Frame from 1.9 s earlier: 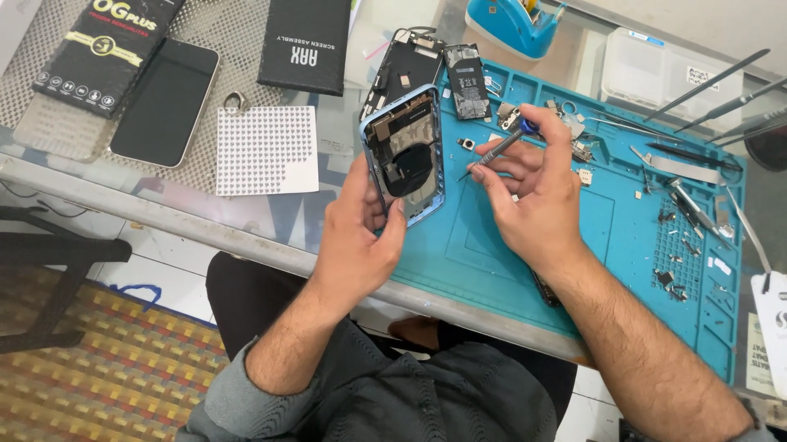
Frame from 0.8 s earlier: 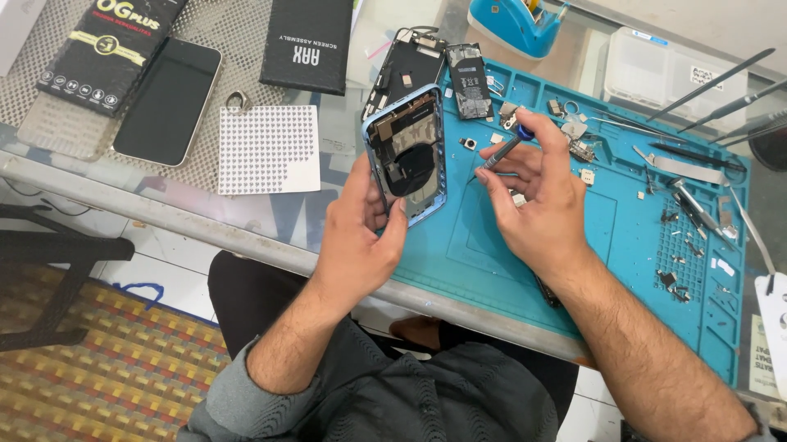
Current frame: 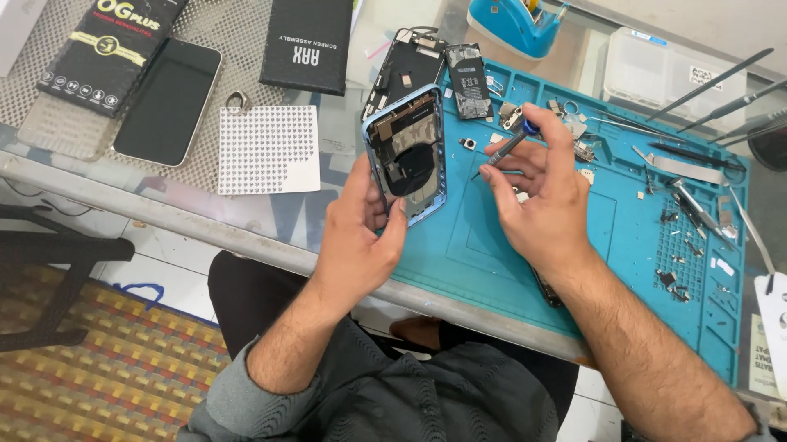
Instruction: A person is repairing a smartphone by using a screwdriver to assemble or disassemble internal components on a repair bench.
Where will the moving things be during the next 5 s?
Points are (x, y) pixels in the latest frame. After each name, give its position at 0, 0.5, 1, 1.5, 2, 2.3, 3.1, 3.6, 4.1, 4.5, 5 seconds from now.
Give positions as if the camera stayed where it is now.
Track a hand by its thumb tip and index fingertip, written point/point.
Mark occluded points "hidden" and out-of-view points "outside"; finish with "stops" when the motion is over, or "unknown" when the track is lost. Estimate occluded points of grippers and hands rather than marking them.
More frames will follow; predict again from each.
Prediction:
light blue phone housing: (406, 157) (406, 157) (405, 157) (406, 157) (405, 157) (406, 158) (407, 158) (407, 157) (407, 157) (439, 154) (494, 130)
precision screwdriver with blue cap: (507, 149) (516, 149) (516, 151) (517, 152) (517, 153) (517, 153) (517, 155) (517, 155) (518, 154) (555, 155) (520, 162)
left hand: (401, 202)/(396, 150) (402, 202)/(396, 147) (402, 202)/(393, 146) (401, 202)/(393, 144) (402, 202)/(394, 145) (402, 203)/(395, 147) (402, 203)/(396, 148) (403, 202)/(400, 152) (402, 203)/(398, 151) (421, 197)/(421, 135) (462, 162)/(484, 140)
right hand: (486, 171)/(526, 113) (493, 169)/(542, 106) (494, 172)/(540, 110) (494, 176)/(536, 113) (496, 178)/(537, 114) (495, 178)/(537, 116) (499, 179)/(532, 117) (501, 180)/(534, 117) (500, 180)/(531, 116) (523, 180)/(595, 108) (501, 182)/(552, 119)

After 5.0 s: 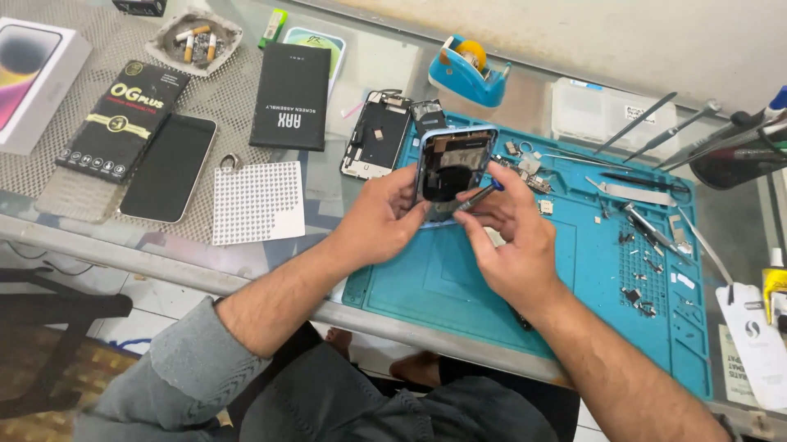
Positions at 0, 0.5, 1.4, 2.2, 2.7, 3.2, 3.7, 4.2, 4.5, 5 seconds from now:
light blue phone housing: (453, 173) (458, 179) (457, 179) (455, 179) (454, 180) (455, 180) (418, 149) (301, 180) (258, 211) (263, 218)
precision screwdriver with blue cap: (476, 199) (463, 203) (456, 206) (454, 207) (459, 203) (459, 204) (570, 177) (566, 162) (550, 168) (553, 175)
left hand: (428, 202)/(445, 182) (430, 207)/(445, 197) (430, 207)/(443, 204) (428, 208)/(440, 206) (431, 207)/(441, 205) (429, 209)/(440, 205) (420, 186)/(416, 141) (289, 178)/(292, 151) (248, 179)/(248, 172) (270, 198)/(242, 179)
right hand: (463, 218)/(497, 162) (456, 217)/(474, 170) (452, 219)/(465, 175) (452, 211)/(454, 179) (454, 207)/(455, 179) (454, 210)/(457, 184) (575, 171)/(629, 135) (566, 164)/(574, 137) (556, 168)/(552, 146) (558, 171)/(550, 152)

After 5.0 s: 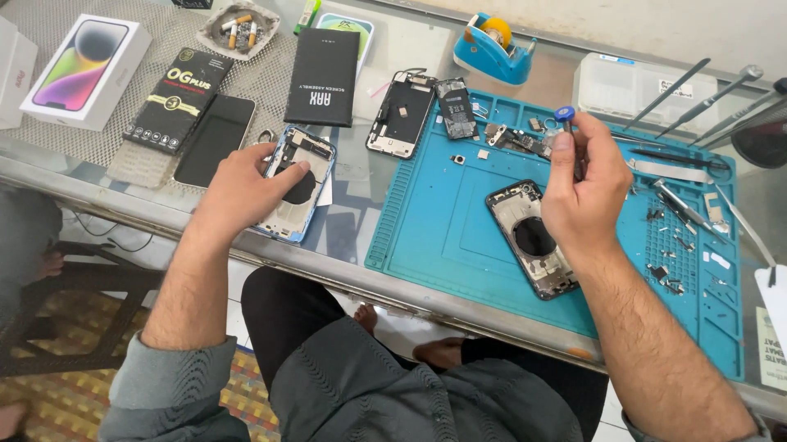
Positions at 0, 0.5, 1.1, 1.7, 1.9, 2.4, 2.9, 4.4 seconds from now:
light blue phone housing: (293, 184) (301, 176) (303, 178) (306, 176) (326, 183) (454, 238) (455, 240) (472, 234)
precision screwdriver with blue cap: (568, 138) (570, 133) (571, 132) (558, 150) (572, 148) (596, 143) (560, 217) (609, 151)
black phone housing: (535, 239) (535, 239) (535, 239) (535, 239) (535, 239) (535, 239) (535, 239) (549, 246)
left hand: (299, 164)/(274, 149) (330, 192)/(281, 149) (332, 189)/(282, 156) (330, 191)/(278, 157) (344, 220)/(325, 153) (416, 256)/(472, 227) (447, 260)/(438, 199) (497, 265)/(454, 188)
right hand: (573, 134)/(566, 116) (569, 129)/(560, 112) (575, 124)/(572, 108) (538, 166)/(563, 122) (551, 160)/(584, 115) (582, 154)/(581, 130) (512, 248)/(564, 231) (591, 158)/(596, 142)

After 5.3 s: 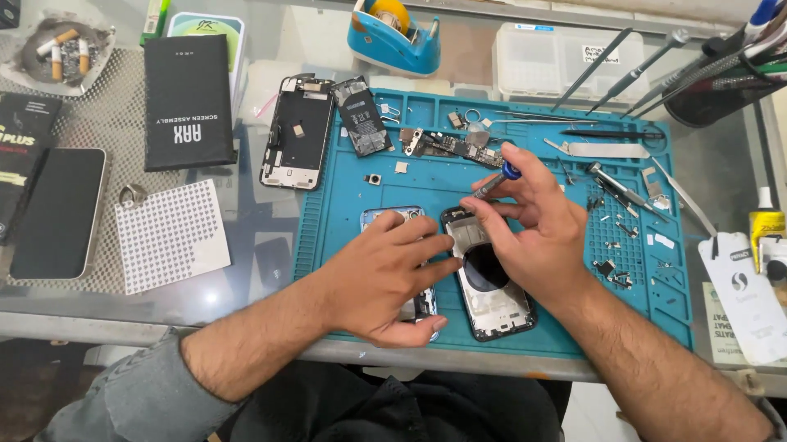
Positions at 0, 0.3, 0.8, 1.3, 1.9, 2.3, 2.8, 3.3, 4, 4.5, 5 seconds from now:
precision screwdriver with blue cap: (487, 188) (480, 190) (474, 192) (470, 193) (474, 187) (476, 185) (474, 186) (486, 184) (500, 182) (498, 188) (493, 189)
left hand: (445, 323)/(453, 267) (448, 322)/(451, 267) (452, 319)/(450, 265) (453, 320)/(451, 266) (451, 317)/(450, 266) (452, 319)/(450, 267) (451, 319)/(449, 266) (446, 295)/(442, 261) (443, 247)/(443, 226) stops
right hand: (472, 205)/(508, 147) (470, 202)/(499, 150) (465, 202)/(485, 154) (458, 202)/(475, 151) (471, 201)/(480, 148) (475, 201)/(485, 148) (477, 204)/(486, 146) (474, 203)/(505, 140) (485, 208)/(533, 126) (482, 213)/(533, 134) (477, 215)/(527, 136)

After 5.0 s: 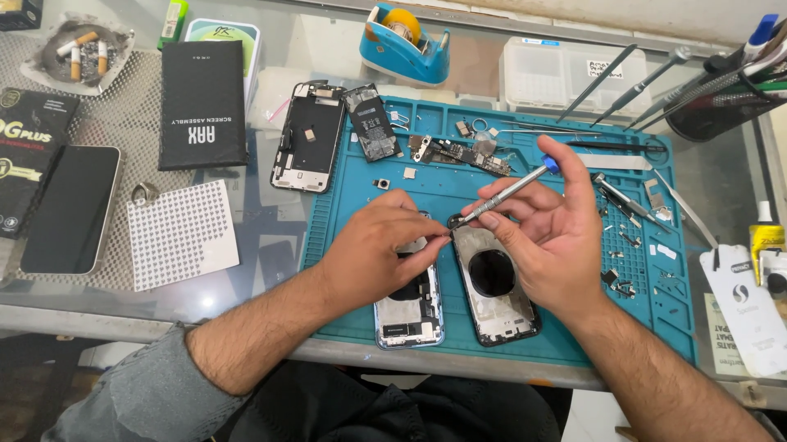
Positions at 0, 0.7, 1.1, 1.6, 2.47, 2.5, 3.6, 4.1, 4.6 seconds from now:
precision screwdriver with blue cap: (504, 194) (504, 195) (506, 194) (502, 190) (397, 186) (398, 186) (389, 194) stops
left hand: (448, 246)/(449, 234) (446, 243)/(447, 234) (443, 245)/(444, 234) (358, 225)/(374, 212) (366, 234)/(376, 209) stops
right hand: (487, 220)/(538, 143) (488, 218)/(539, 143) (488, 218)/(539, 145) (479, 217)/(534, 143) (393, 205)/(403, 141) (393, 205)/(403, 141) (390, 211)/(386, 157) (385, 211)/(382, 166) (384, 212)/(377, 164)

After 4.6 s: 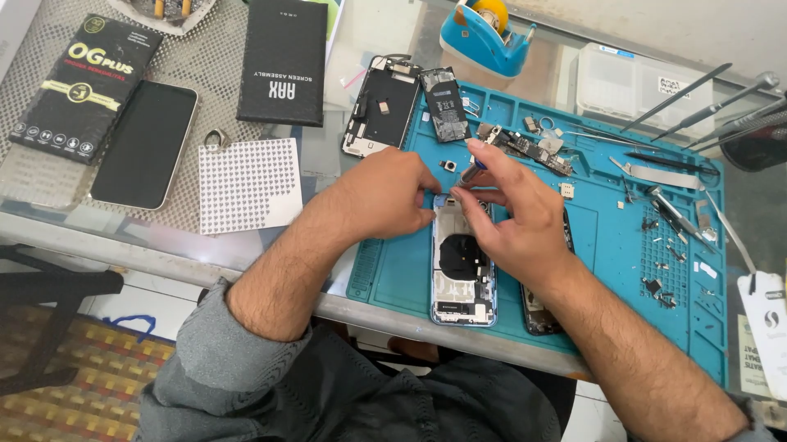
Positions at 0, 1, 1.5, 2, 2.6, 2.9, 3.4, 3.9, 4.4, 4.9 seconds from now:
precision screwdriver with blue cap: (469, 174) (466, 177) (468, 175) (606, 171) (556, 188) (554, 188) (545, 198) (549, 193) stops
left hand: (427, 213)/(436, 188) (426, 214)/(436, 189) (427, 213)/(437, 188) (422, 207)/(437, 195) (499, 255)/(512, 220) (504, 270)/(510, 231) stops
right hand: (460, 189)/(473, 140) (458, 187)/(467, 144) (462, 190)/(478, 138) (576, 191)/(652, 131) (538, 203)/(578, 155) (537, 202)/(571, 155) (539, 203)/(557, 167) (536, 204)/(566, 160) (542, 202)/(570, 156) (537, 205)/(577, 155)

